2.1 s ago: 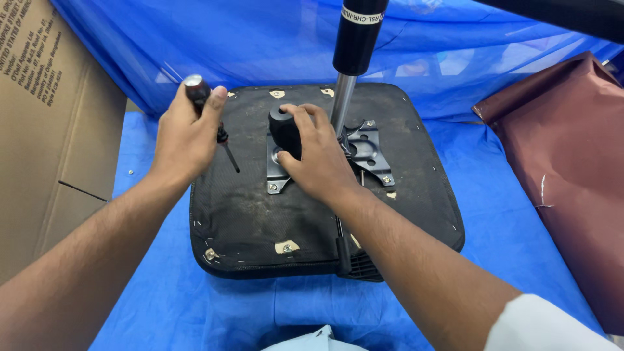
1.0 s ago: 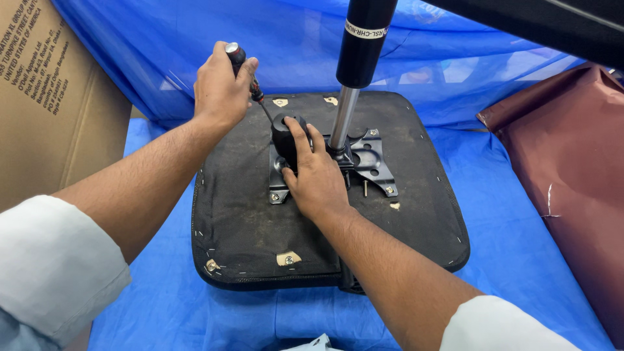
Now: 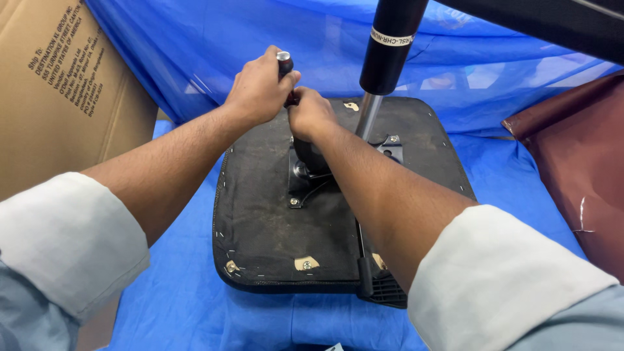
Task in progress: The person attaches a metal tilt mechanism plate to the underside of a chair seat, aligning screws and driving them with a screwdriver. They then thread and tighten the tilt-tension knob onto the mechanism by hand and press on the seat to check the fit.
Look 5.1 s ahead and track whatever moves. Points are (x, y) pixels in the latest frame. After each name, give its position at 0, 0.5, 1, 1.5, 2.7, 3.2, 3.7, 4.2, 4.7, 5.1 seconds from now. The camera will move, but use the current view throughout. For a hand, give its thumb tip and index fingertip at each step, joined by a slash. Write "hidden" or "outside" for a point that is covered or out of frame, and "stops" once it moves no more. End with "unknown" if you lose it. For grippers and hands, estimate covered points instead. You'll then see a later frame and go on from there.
black-handled screwdriver: (291, 94) (294, 93) (297, 95) (301, 85) (293, 95) (297, 98) stops
left hand: (296, 74)/(279, 62) (298, 82)/(287, 60) (302, 80)/(288, 72) (309, 91)/(296, 66) (282, 86)/(301, 65) (294, 85)/(284, 78) (301, 84)/(290, 76) (305, 78)/(296, 65) (301, 85)/(289, 70) (296, 87)/(298, 67)
right hand: (289, 107)/(291, 97) (289, 103)/(296, 97) (291, 107)/(298, 100) (291, 110)/(296, 101) (290, 109)/(297, 94) (289, 111)/(295, 95) (292, 111)/(300, 102) (293, 110)/(304, 103) (291, 111)/(300, 101) (291, 110)/(296, 98)

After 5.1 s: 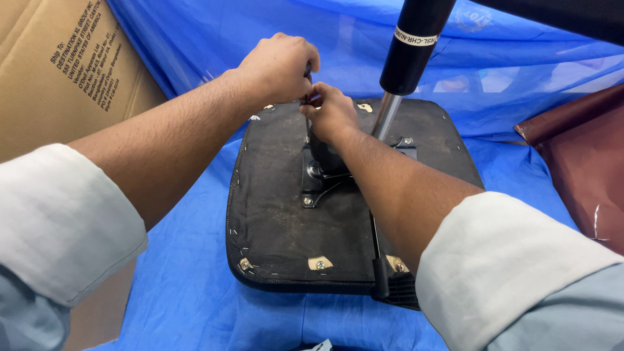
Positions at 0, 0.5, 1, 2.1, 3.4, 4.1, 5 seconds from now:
black-handled screwdriver: (309, 98) (309, 99) (302, 100) (300, 100) (294, 101) (297, 97) (298, 97)
left hand: (308, 85)/(309, 66) (312, 84)/(305, 68) (306, 87)/(303, 74) (301, 86)/(297, 44) (294, 88)/(299, 59) (306, 93)/(293, 43) (306, 92)/(297, 76)

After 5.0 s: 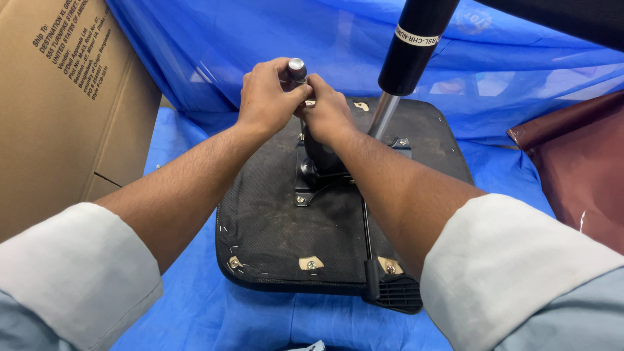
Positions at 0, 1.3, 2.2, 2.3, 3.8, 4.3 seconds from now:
left hand: (307, 89)/(299, 72) (299, 81)/(292, 41) (299, 84)/(295, 41) (301, 80)/(297, 38) (302, 87)/(296, 56) (304, 86)/(294, 61)

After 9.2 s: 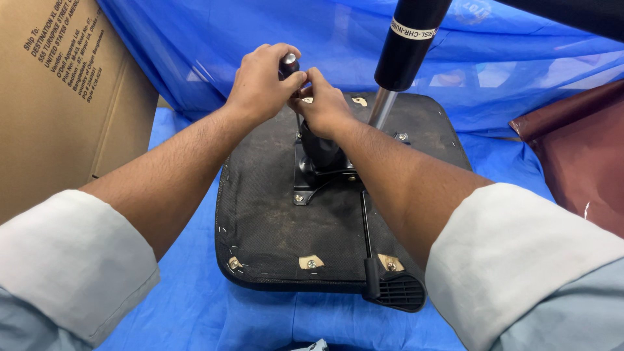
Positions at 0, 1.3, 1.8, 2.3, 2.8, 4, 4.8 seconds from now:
left hand: (301, 75)/(294, 56) (288, 82)/(281, 78) (296, 87)/(285, 78) (303, 86)/(289, 77) (298, 84)/(283, 64) (293, 92)/(289, 63) (302, 87)/(289, 73)

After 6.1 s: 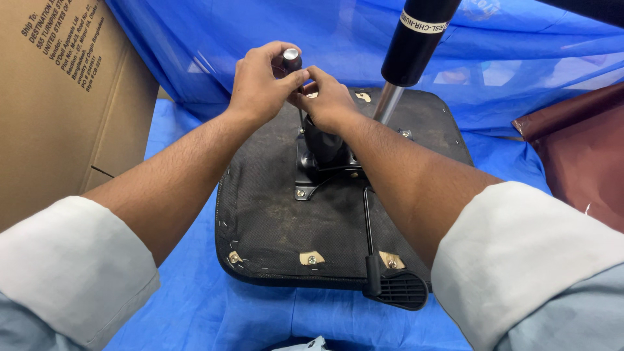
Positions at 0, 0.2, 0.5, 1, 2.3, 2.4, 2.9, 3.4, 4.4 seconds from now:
left hand: (304, 75)/(295, 51) (298, 72)/(291, 34) (304, 79)/(295, 61) (304, 74)/(294, 55) (303, 78)/(294, 68) (299, 74)/(292, 52) (301, 74)/(289, 59) (303, 71)/(296, 46) (301, 70)/(297, 36)

